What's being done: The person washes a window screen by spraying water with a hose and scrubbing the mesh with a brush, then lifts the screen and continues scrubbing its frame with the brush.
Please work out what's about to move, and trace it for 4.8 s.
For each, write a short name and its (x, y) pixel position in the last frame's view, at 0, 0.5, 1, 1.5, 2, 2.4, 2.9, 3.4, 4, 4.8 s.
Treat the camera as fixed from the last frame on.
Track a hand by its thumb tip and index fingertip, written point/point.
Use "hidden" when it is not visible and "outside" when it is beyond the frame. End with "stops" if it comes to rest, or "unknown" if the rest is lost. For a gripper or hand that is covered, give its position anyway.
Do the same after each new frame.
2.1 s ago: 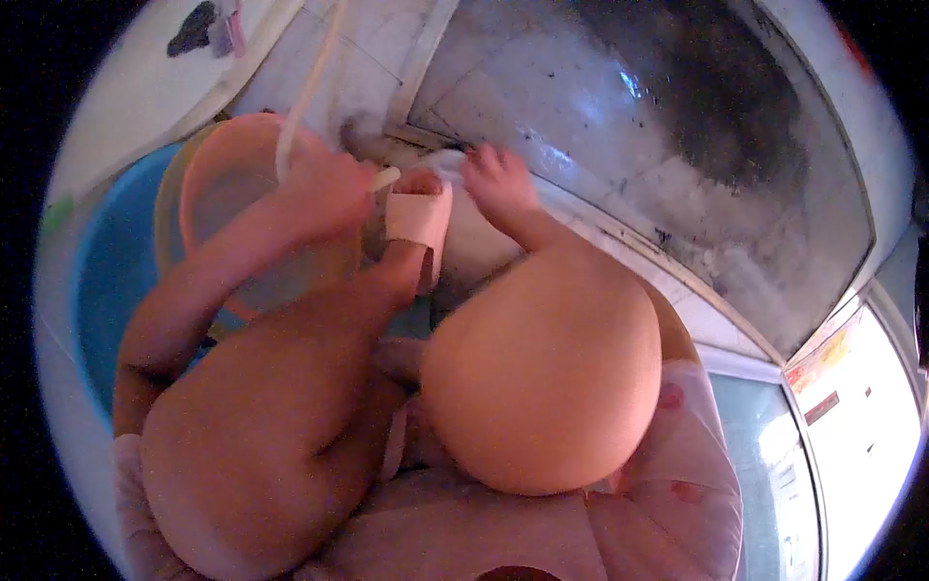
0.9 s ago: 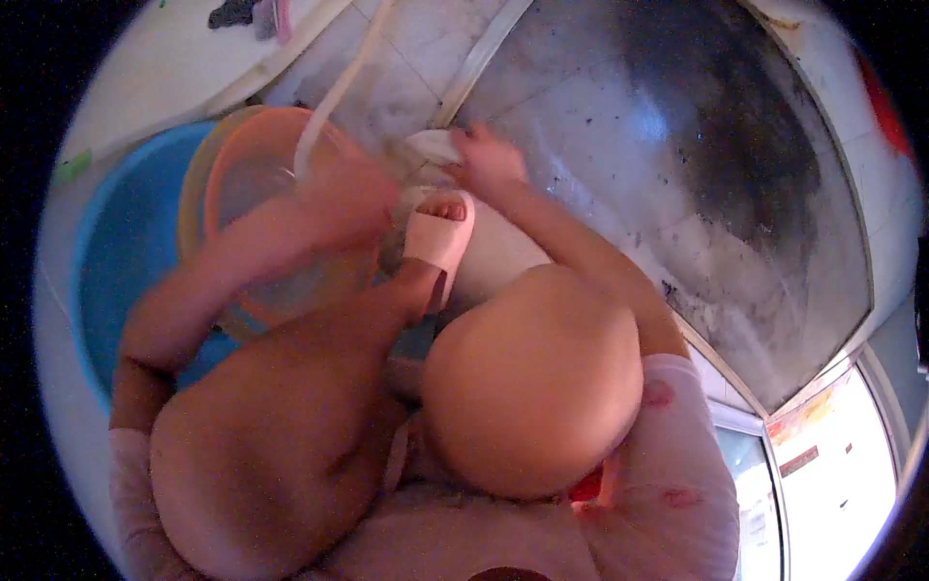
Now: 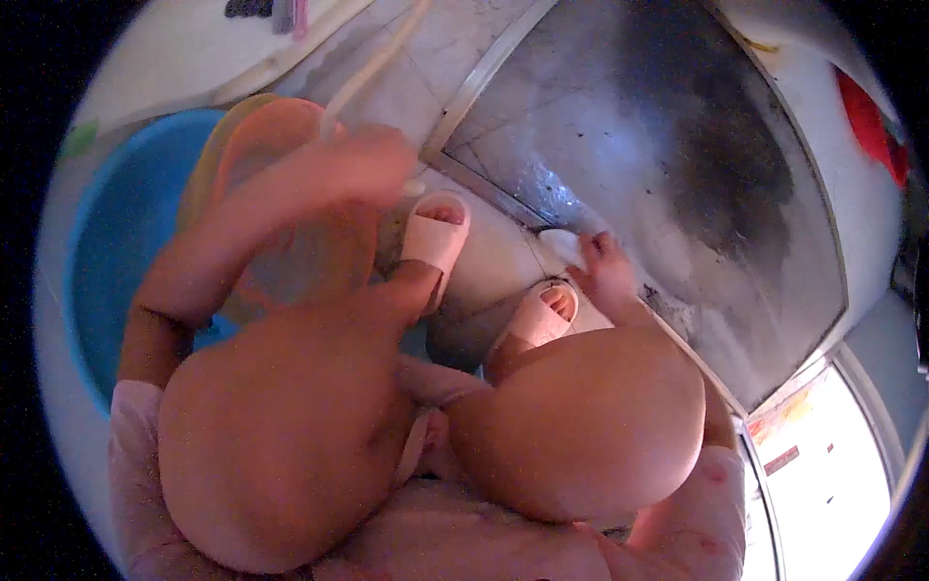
cream water hose: (356, 83) (373, 82) (374, 79) (441, 97) (475, 117) (560, 162) (575, 174) (431, 273) (525, 168) (521, 162)
white scrub brush with dark bristles: (566, 247) (576, 233) (502, 232) (525, 241) (559, 264) (670, 347) (664, 339) (665, 369) (564, 289) (630, 329)
left hand: (379, 185)/(376, 182) (407, 211)/(399, 214) (422, 194)/(406, 175) (448, 215)/(437, 200) (473, 274)/(465, 258) (552, 296)/(548, 280) (566, 319)/(565, 298) (574, 406)/(561, 395) (554, 321)/(547, 304) (549, 272)/(551, 260)
right hand: (573, 269)/(583, 233) (597, 271)/(604, 226) (510, 252)/(504, 221) (536, 261)/(526, 230) (571, 280)/(558, 257) (673, 361)/(659, 337) (654, 362)/(679, 333) (648, 360)/(674, 355) (556, 282)/(555, 304) (633, 316)/(621, 336)

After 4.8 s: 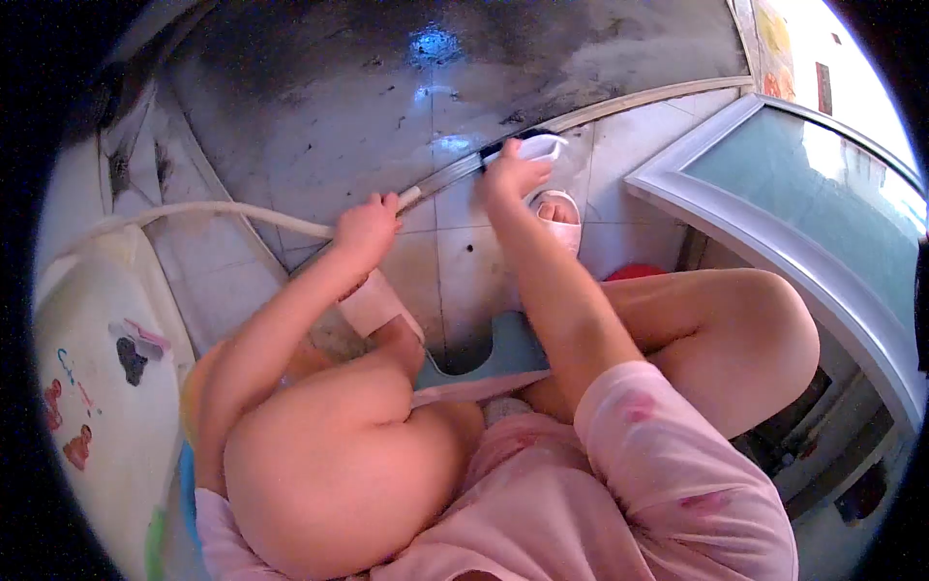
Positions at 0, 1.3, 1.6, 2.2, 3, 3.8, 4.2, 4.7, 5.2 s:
cream water hose: (261, 215) (210, 212) (199, 257) (212, 248) (204, 258) (188, 247) (180, 200) (176, 204) (178, 197)
white scrub brush with dark bristles: (531, 150) (489, 149) (419, 181) (435, 192) (365, 229) (345, 193) (277, 79) (262, 41) (265, 31)
left hand: (393, 220)/(383, 211) (344, 238)/(343, 240) (295, 266)/(292, 265) (324, 268)/(325, 269) (324, 238)/(311, 253) (295, 198)/(291, 205) (257, 141)/(256, 148) (244, 104)/(221, 110) (248, 105)/(217, 109)
right hand: (514, 140)/(538, 163) (478, 139)/(501, 139) (411, 174)/(429, 169) (464, 193)/(441, 183) (395, 230)/(378, 217) (362, 215)/(348, 172) (288, 103)/(288, 65) (273, 61)/(273, 22) (277, 45)/(270, 12)

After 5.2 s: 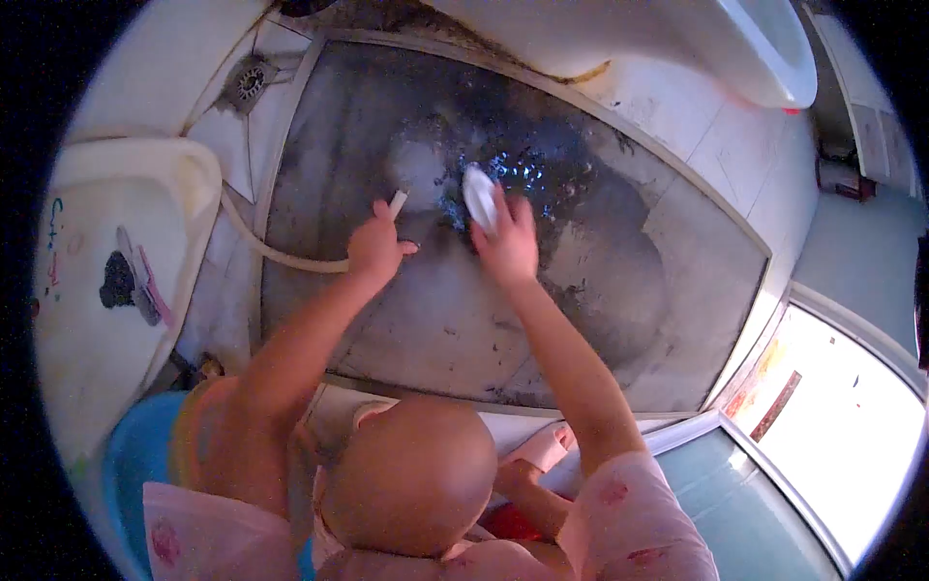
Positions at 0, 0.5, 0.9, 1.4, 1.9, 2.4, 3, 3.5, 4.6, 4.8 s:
cream water hose: (290, 261) (297, 260) (300, 260) (305, 258) (305, 256) (283, 247) (333, 262) (339, 291) (346, 244) (346, 244)
white scrub brush with dark bristles: (480, 199) (459, 87) (552, 115) (636, 172) (483, 155) (435, 179) (550, 289) (531, 274) (528, 280) (525, 273)
left hand: (411, 245)/(382, 213) (412, 248)/(385, 209) (411, 244)/(387, 207) (412, 245)/(389, 203) (412, 246)/(394, 203) (401, 238)/(386, 196) (469, 313)/(453, 309) (500, 321)/(488, 319) unknown
right hand: (478, 226)/(500, 186) (462, 117)/(484, 80) (535, 129)/(571, 115) (618, 176)/(640, 170) (481, 184)/(507, 150) (435, 212)/(458, 171) (547, 313)/(570, 278) (534, 299)/(545, 258) (529, 311)/(543, 263) (525, 304)/(541, 255)

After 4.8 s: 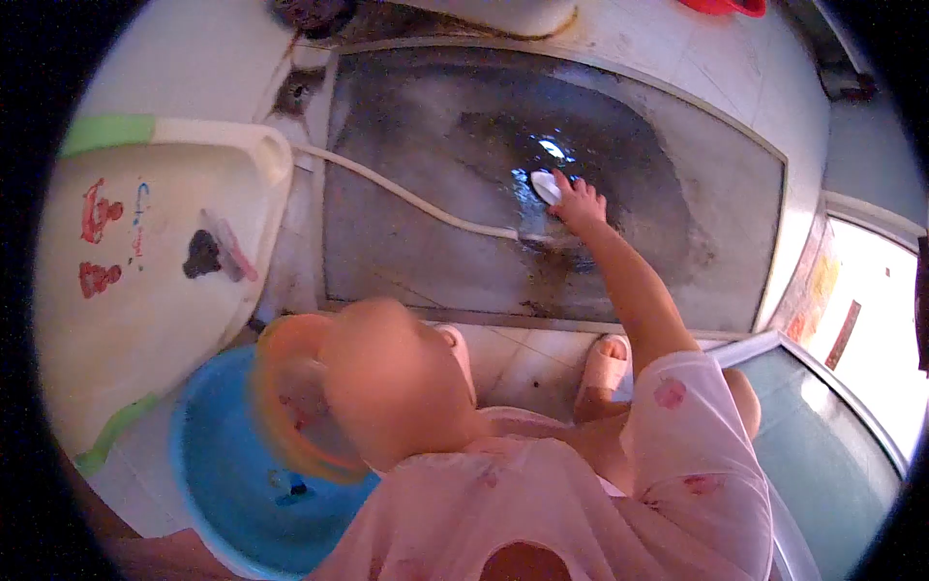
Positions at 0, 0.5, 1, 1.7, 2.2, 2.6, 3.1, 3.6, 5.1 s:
cream water hose: (406, 196) (398, 194) (401, 212) (374, 199) (367, 191) (381, 197) (387, 250) (410, 221) (376, 189)
white scrub brush with dark bristles: (547, 187) (546, 189) (503, 154) (502, 88) (612, 87) (638, 182) (566, 242) (573, 245) (548, 302)
right hand: (553, 213)/(557, 171) (552, 214)/(561, 173) (498, 168)/(506, 134) (496, 103)/(508, 82) (600, 96)/(624, 93) (634, 199)/(646, 175) (557, 257)/(558, 226) (560, 262)/(567, 228) (557, 313)/(537, 288)

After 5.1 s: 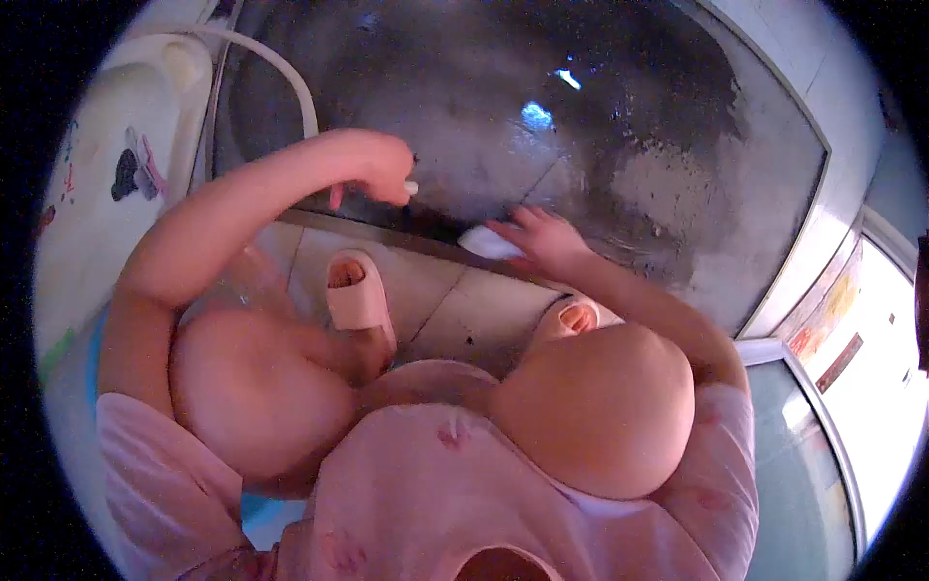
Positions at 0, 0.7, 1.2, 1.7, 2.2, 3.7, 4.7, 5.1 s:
cream water hose: (298, 84) (311, 77) (370, 66) (356, 88) (344, 98) (326, 79) (309, 76) (309, 76)
white scrub brush with dark bristles: (492, 243) (544, 152) (617, 158) stops
left hand: (400, 195)/(373, 190) (436, 157)/(423, 150) (521, 162)/(500, 154) (557, 170)/(538, 153) (552, 150)/(539, 141) (439, 136)/(460, 102) outside (231, 559)/(222, 552)
right hand: (515, 260)/(492, 222) (550, 184)/(555, 138) (547, 102)/(554, 102) (571, 159)/(545, 170) (536, 165)/(509, 186) (548, 227)/(563, 219) outside outside

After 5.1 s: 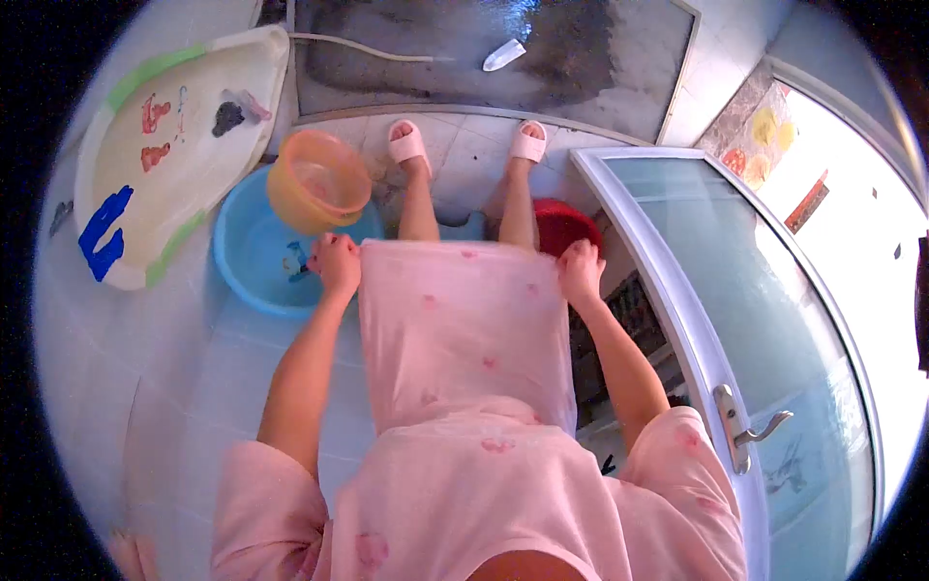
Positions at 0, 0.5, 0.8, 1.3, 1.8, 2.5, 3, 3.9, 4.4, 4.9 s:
cream water hose: (363, 48) (363, 48) (363, 48) (363, 48) (363, 48) (363, 48) (363, 48) (386, 32) (406, 6) outside
white scrub brush with dark bristles: (504, 55) (504, 55) (504, 55) (504, 55) (504, 55) (504, 55) (497, 54) (489, 33) (637, 8) outside
left hand: (356, 252)/(351, 249) (396, 266)/(387, 262) (415, 301)/(410, 293) (432, 261)/(433, 259) (440, 250)/(440, 247) (420, 245)/(421, 241) (395, 108)/(391, 84) (457, 25)/(451, 22) outside outside
right hand: (561, 264)/(564, 262) (553, 259)/(562, 252) (550, 308)/(557, 302) (478, 260)/(481, 260) (481, 269)/(481, 263) (493, 113)/(491, 107) (510, 69)/(504, 45) (490, 50)/(499, 27) (620, 5)/(638, 14) outside

